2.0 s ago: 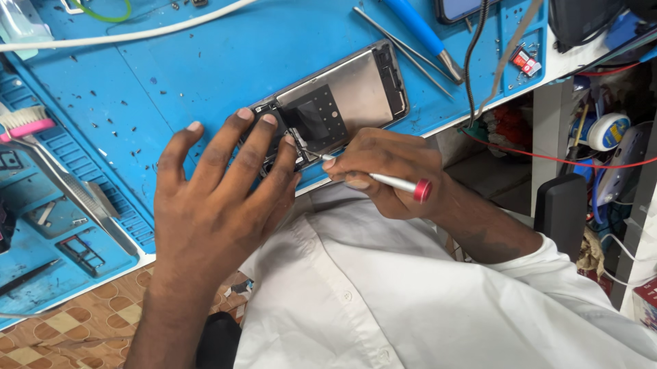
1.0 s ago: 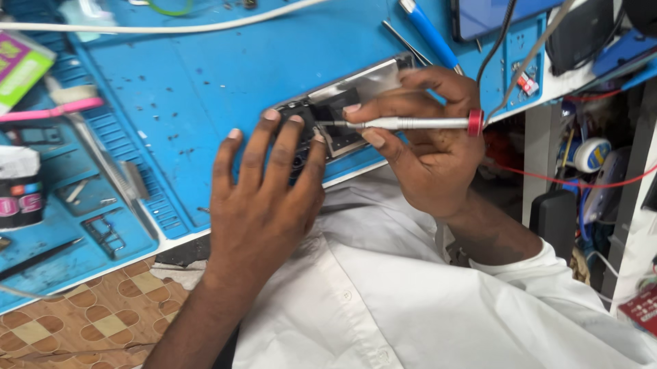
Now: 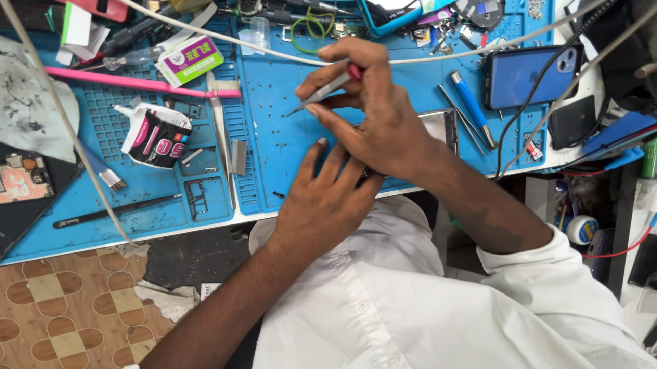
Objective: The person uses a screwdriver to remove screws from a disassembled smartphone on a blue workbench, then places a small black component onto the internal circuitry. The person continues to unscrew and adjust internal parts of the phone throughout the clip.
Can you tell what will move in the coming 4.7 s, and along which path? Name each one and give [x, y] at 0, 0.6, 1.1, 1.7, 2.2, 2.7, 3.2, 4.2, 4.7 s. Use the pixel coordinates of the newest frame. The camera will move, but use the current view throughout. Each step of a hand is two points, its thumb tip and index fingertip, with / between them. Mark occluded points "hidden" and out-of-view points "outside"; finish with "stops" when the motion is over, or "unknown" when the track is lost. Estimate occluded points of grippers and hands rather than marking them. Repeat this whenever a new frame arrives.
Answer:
silver precision screwdriver with red cap: [324, 91] [421, 95] [443, 134] [440, 132] [440, 133] [440, 127] [444, 131] [425, 140] [446, 137]
left hand: [370, 185]/[374, 164] [370, 187]/[381, 155] [367, 183]/[378, 156] [367, 185]/[376, 157] [365, 186]/[374, 158] [365, 183]/[373, 156] [372, 176]/[370, 142] [366, 173]/[368, 161] [371, 178]/[367, 155]
right hand: [311, 108]/[332, 58] [397, 111]/[457, 57] [419, 145]/[483, 102] [415, 145]/[474, 102] [415, 144]/[475, 101] [418, 140]/[477, 98] [421, 141]/[479, 96] [407, 149]/[460, 104] [419, 147]/[485, 103]

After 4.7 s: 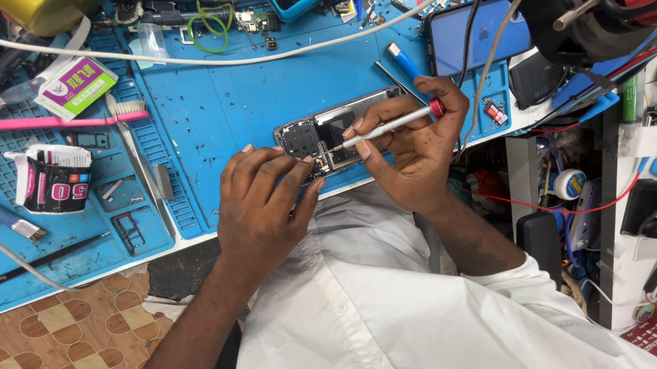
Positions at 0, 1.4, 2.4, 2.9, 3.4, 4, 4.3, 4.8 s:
silver precision screwdriver with red cap: [386, 128] [366, 141] [347, 132] [341, 132] [329, 144] [279, 132] [221, 131] [367, 124]
left hand: [319, 183]/[308, 161] [339, 191]/[320, 154] [332, 184]/[323, 150] [324, 186]/[318, 154] [325, 185]/[317, 152] [322, 192]/[311, 166] [323, 188]/[307, 172] [322, 197]/[316, 162]
right hand: [362, 142]/[418, 86] [349, 157]/[358, 127] [334, 147]/[343, 117] [328, 153]/[347, 113] [326, 163]/[335, 143] [270, 145]/[275, 108] [217, 146]/[206, 107] [352, 133]/[395, 85]

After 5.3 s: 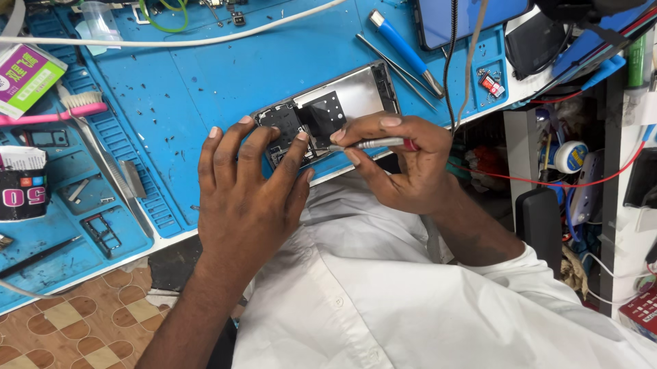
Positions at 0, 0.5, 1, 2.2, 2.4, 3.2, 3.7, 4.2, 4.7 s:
silver precision screwdriver with red cap: [370, 144] [364, 148] [358, 150] [369, 159] [371, 144] [366, 142] [340, 171] [332, 149] [321, 144]
left hand: [309, 174]/[302, 137] [309, 174]/[301, 138] [307, 174]/[300, 138] [312, 179]/[301, 159] [311, 178]/[300, 154] [320, 181]/[301, 143] [315, 177]/[300, 142] stops
right hand: [352, 151]/[381, 117] [349, 155]/[370, 121] [344, 158]/[362, 126] [354, 166]/[390, 126] [357, 151]/[393, 116] [352, 151]/[376, 116] [330, 192]/[325, 177] [317, 164]/[337, 130] [317, 168]/[329, 128]

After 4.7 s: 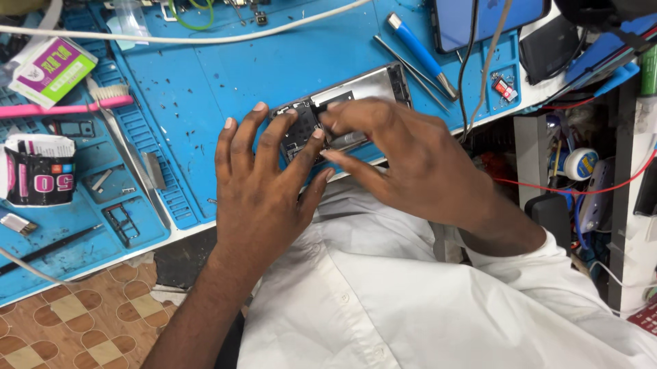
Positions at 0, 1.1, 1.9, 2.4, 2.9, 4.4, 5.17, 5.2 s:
silver precision screwdriver with red cap: [344, 138] hidden [345, 118] [344, 120] hidden [321, 123] [356, 93] [366, 89]
left hand: [331, 173]/[320, 134] [308, 167]/[299, 146] [295, 163]/[291, 145] [330, 178]/[317, 143] [333, 178]/[319, 140] [227, 176]/[221, 163] [230, 173]/[224, 159] [232, 173]/[226, 158]
right hand: [337, 162]/[353, 122] [341, 152]/[342, 136] [332, 129]/[342, 93] [325, 131]/[342, 103] [326, 139]/[330, 118] [312, 136]/[314, 87] [345, 106]/[379, 48] [353, 101]/[393, 45]

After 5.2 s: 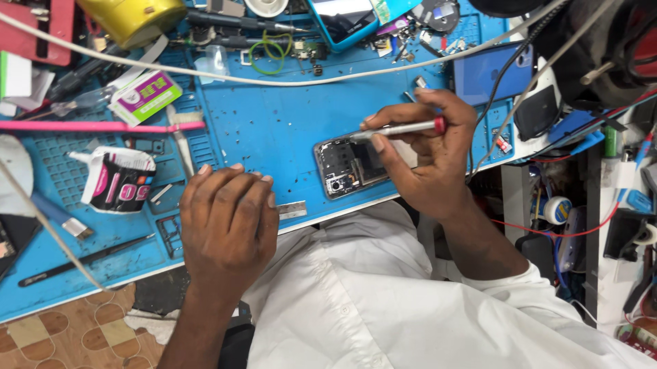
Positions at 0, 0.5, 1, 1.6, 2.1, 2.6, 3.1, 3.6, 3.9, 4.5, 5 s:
silver precision screwdriver with red cap: [392, 130] [409, 132] [404, 131] [406, 129] [405, 129] [405, 132] [405, 133] [394, 142] [392, 144] [399, 141] [403, 128]
left hand: [267, 193]/[266, 179] [339, 204]/[330, 169] [338, 204]/[324, 169] unknown
right hand: [378, 139]/[420, 99] [394, 142]/[437, 100] [391, 141]/[430, 96] [391, 138]/[433, 95] [392, 137]/[431, 94] [391, 139]/[430, 96] [389, 142]/[433, 93] [381, 151]/[423, 99] [376, 155]/[417, 98] [384, 149]/[428, 101] [389, 135]/[434, 90]

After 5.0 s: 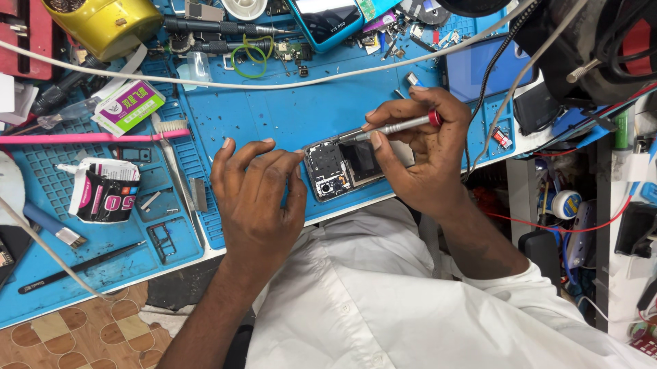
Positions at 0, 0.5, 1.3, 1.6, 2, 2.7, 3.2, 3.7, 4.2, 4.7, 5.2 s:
silver precision screwdriver with red cap: [389, 129] [387, 128] [382, 135] [380, 137] [362, 143] [364, 151] [368, 157] [364, 145] [329, 185] [354, 152] [382, 122]
left hand: [296, 169]/[297, 156] [297, 169]/[297, 156] [294, 170]/[296, 157] [293, 170]/[296, 158] [248, 175]/[249, 157] [248, 199]/[256, 187] [236, 197]/[247, 189] [237, 195]/[247, 188] [237, 194]/[248, 186] [238, 195]/[249, 186] [237, 192]/[247, 179]
right hand: [377, 137]/[416, 91] [374, 135]/[412, 93] [370, 143]/[396, 110] [368, 146]/[393, 114] [351, 155]/[371, 136] [346, 159]/[359, 136] [343, 168]/[360, 136] [348, 155]/[370, 130] [318, 201]/[321, 167] [336, 164]/[362, 123] [362, 128]/[406, 83]

